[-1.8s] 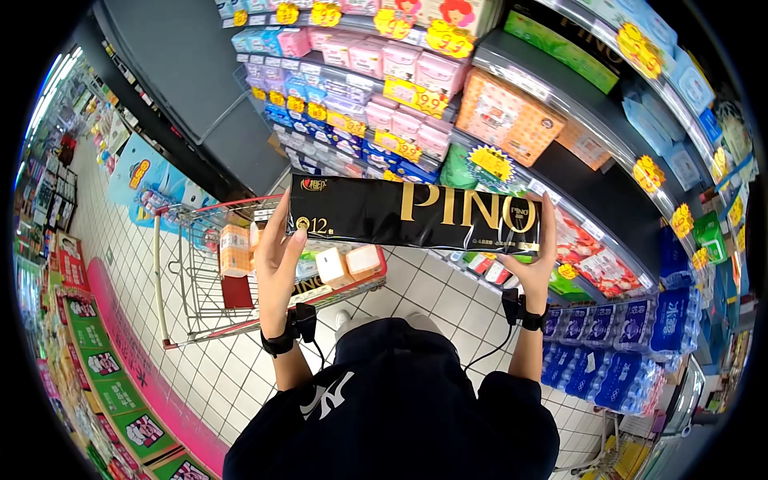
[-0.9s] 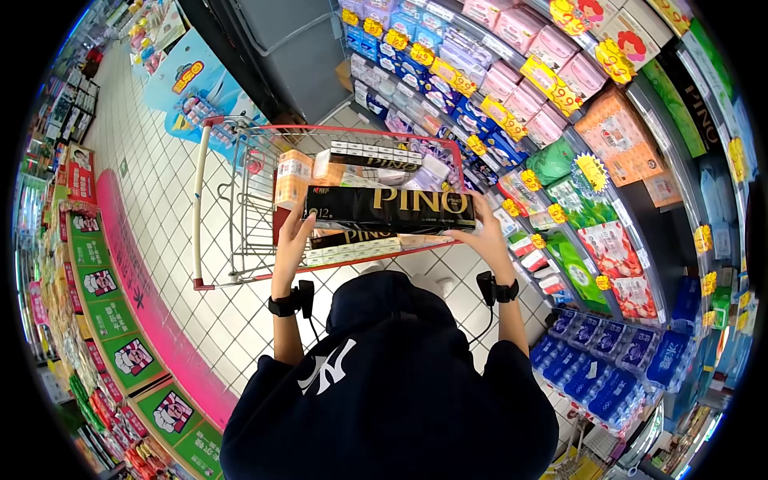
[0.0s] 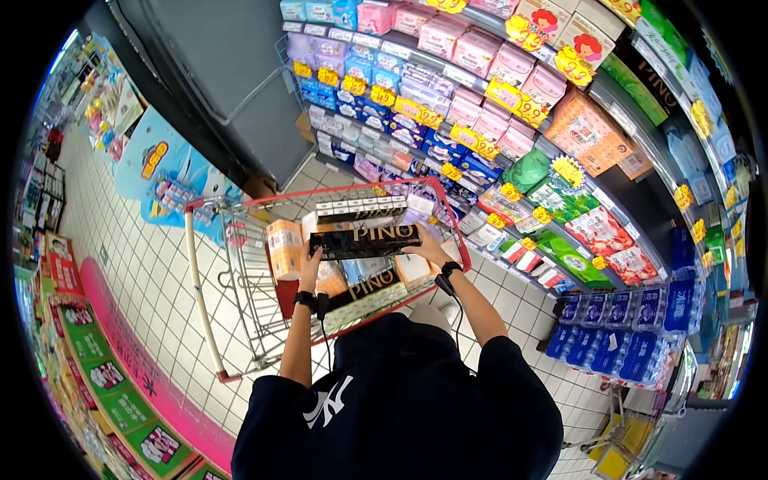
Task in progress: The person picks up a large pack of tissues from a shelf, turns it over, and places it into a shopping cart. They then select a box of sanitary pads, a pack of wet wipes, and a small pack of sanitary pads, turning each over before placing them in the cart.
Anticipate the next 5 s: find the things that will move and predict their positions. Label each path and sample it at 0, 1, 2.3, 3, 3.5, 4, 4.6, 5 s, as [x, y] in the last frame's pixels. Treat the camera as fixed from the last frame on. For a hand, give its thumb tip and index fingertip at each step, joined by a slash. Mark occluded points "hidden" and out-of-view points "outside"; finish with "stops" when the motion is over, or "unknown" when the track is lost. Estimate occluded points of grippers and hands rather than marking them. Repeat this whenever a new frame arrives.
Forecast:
red-trimmed wire shopping cart: [330, 264] [330, 264] [335, 266] [320, 261] [323, 270] [338, 295] [343, 312] [324, 292]
left hand: [321, 245]/[315, 237] [341, 278]/[340, 273] [339, 324]/[339, 331] [328, 322]/[327, 330] [329, 328]/[330, 332] [363, 355]/[364, 355] [377, 364]/[377, 364] [356, 346]/[359, 346]
right hand: [402, 248]/[414, 218] [432, 251]/[431, 243] [456, 261]/[467, 252] [443, 255]/[455, 246] [442, 265]/[455, 252] [457, 269]/[463, 251] [454, 259]/[458, 247] [438, 240]/[439, 229]

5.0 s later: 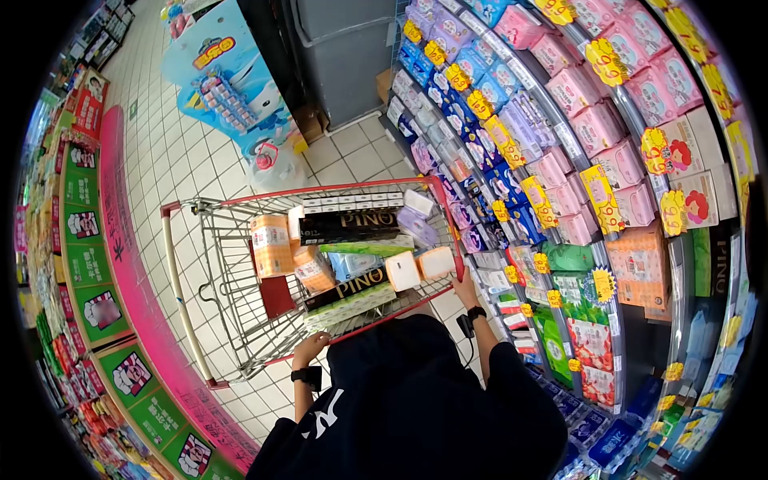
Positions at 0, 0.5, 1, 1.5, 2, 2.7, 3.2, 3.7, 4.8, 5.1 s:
red-trimmed wire shopping cart: [322, 264] [308, 241] [312, 227] [289, 186] [294, 158] [314, 151] [335, 147] [349, 151] [644, 128] [644, 128]
left hand: [327, 335]/[329, 334] [323, 315]/[316, 313] [323, 301]/[315, 300] [313, 259]/[306, 260] [317, 243]/[312, 240] [354, 204]/[351, 196] [388, 180]/[380, 178] [431, 179]/[429, 170] [609, 151]/[616, 149] [636, 148]/[643, 149]
right hand: [454, 275]/[461, 264] [441, 238]/[445, 232] [433, 215]/[437, 211] [413, 164]/[420, 162] [416, 173]/[427, 169] [497, 214]/[499, 213] [563, 204]/[567, 198] [659, 248]/[663, 239] [693, 245]/[706, 248] [698, 225]/[711, 231]

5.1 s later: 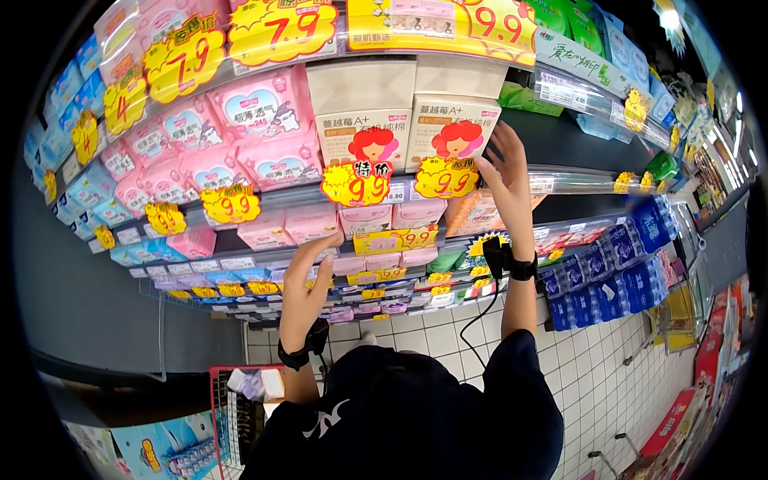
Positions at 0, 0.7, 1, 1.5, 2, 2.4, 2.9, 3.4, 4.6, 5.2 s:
beige sanitary pad box with red-haired woman: [454, 130] [452, 130] [453, 127] [454, 128] [454, 125] [458, 121] [469, 135] [473, 155] [482, 208] [423, 263]
left hand: [330, 254]/[336, 235] [337, 219]/[346, 198] [364, 171]/[368, 134] [386, 135]/[379, 95] [385, 118]/[374, 89] [409, 133]/[393, 94] [445, 161]/[425, 101] [440, 186]/[432, 139] [456, 254]/[439, 220] [425, 283]/[367, 286]
right hand: [480, 156]/[500, 121] [482, 99]/[487, 85] [486, 87]/[482, 78] [489, 96]/[486, 80] [492, 101]/[491, 78] [495, 118]/[496, 86] [515, 118]/[499, 88] [525, 94]/[467, 83] [494, 215]/[502, 164] [507, 123]/[489, 88]

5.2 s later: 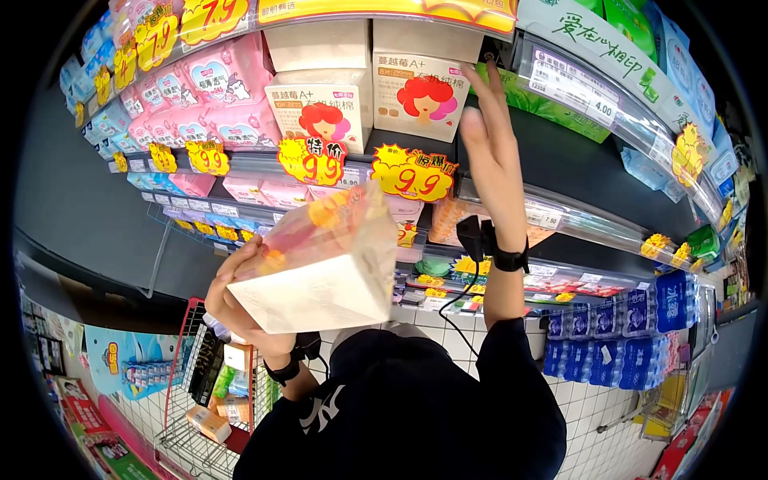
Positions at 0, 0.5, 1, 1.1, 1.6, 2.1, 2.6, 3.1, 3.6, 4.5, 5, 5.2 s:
red-trimmed wire shopping cart: [215, 390] [215, 390] [215, 390] [215, 390] [215, 390] [215, 390] [215, 390] [215, 390] [215, 390] [215, 390] [197, 407] [198, 405]
beige sanitary pad box with red-haired woman: [322, 264] [293, 292] [257, 309] [251, 313] [207, 336] [183, 369] [176, 375] [194, 388] [236, 388] [235, 381] stops
left hand: [297, 286]/[228, 267] [288, 325]/[213, 313] [262, 350]/[190, 329] [252, 358]/[184, 332] [177, 382]/[153, 351] [144, 403]/[134, 380] [149, 405]/[138, 386] [177, 403]/[169, 401] [218, 394]/[217, 399] [239, 389]/[240, 388] [253, 382]/[254, 377] [256, 382]/[256, 376]
right hand: [469, 116]/[467, 70] [420, 84]/[426, 48] [422, 118]/[431, 83] [409, 134]/[417, 97] [240, 361]/[206, 302] [185, 381]/[164, 339] [172, 381]/[157, 353] [206, 354]/[204, 342] [247, 352]/[241, 334] [250, 352]/[245, 333] [248, 360]/[250, 341] [252, 366]/[248, 344]

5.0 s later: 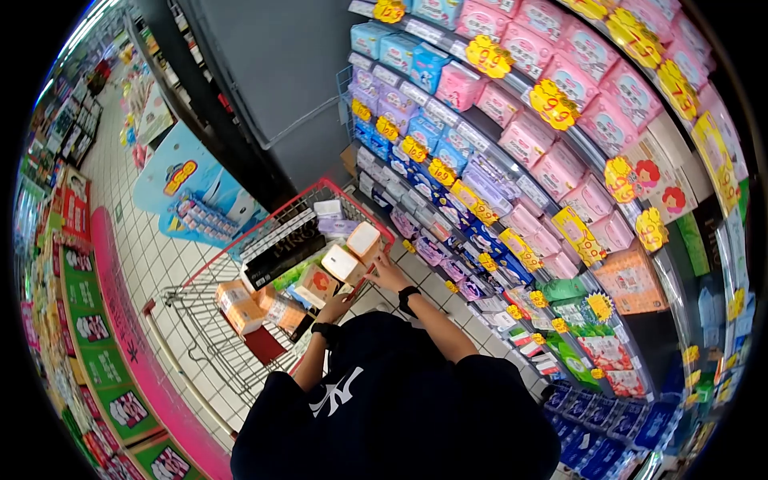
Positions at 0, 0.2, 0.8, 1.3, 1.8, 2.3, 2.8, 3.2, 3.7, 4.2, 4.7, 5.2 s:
red-trimmed wire shopping cart: [276, 292] [278, 289] [282, 288] [299, 279] [319, 271] [420, 248] stops
left hand: [351, 298]/[350, 293] [350, 299]/[349, 293] [348, 301]/[352, 293] [347, 303]/[351, 293] [355, 294]/[352, 289] [421, 241]/[416, 228] [436, 226]/[433, 212] [437, 228]/[435, 216] [458, 230]/[455, 219] [568, 198]/[572, 190] [659, 159]/[664, 142] [665, 160]/[666, 139]
right hand: [365, 275]/[374, 257] [363, 283]/[371, 259] [369, 288]/[370, 262] [372, 286]/[371, 258] [414, 250]/[418, 234] [596, 215]/[601, 200] [669, 181]/[681, 180] [663, 165]/[675, 161] [660, 166]/[675, 164] [660, 169]/[677, 163] [659, 173]/[674, 158] [661, 182]/[682, 167]

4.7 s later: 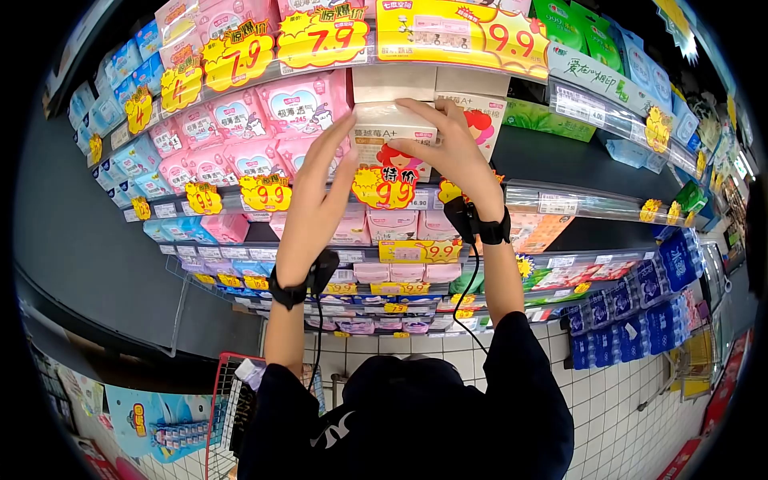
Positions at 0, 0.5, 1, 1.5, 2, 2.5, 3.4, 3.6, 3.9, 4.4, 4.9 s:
beige sanitary pad box with red-haired woman: [394, 139] [402, 134] [409, 149] [394, 205] [372, 251] [326, 275] [270, 334] [274, 349] [267, 375] [231, 428] [257, 446]
left hand: [355, 153]/[352, 120] [387, 126]/[375, 97] [385, 188]/[347, 123] [356, 238]/[327, 182] [343, 270]/[311, 225] [288, 292]/[266, 256] [248, 374]/[216, 330] [249, 384]/[219, 339] [239, 408]/[213, 369] [214, 456]/[196, 434] [248, 462]/[236, 453]
right hand: [399, 144]/[409, 100] [407, 154]/[425, 100] [427, 179]/[445, 131] [410, 233]/[427, 168] [385, 241]/[390, 184] [333, 297]/[335, 211] [264, 359]/[262, 286] [271, 377]/[269, 303] [265, 397]/[262, 339] [234, 437]/[220, 406] [273, 446]/[269, 435]

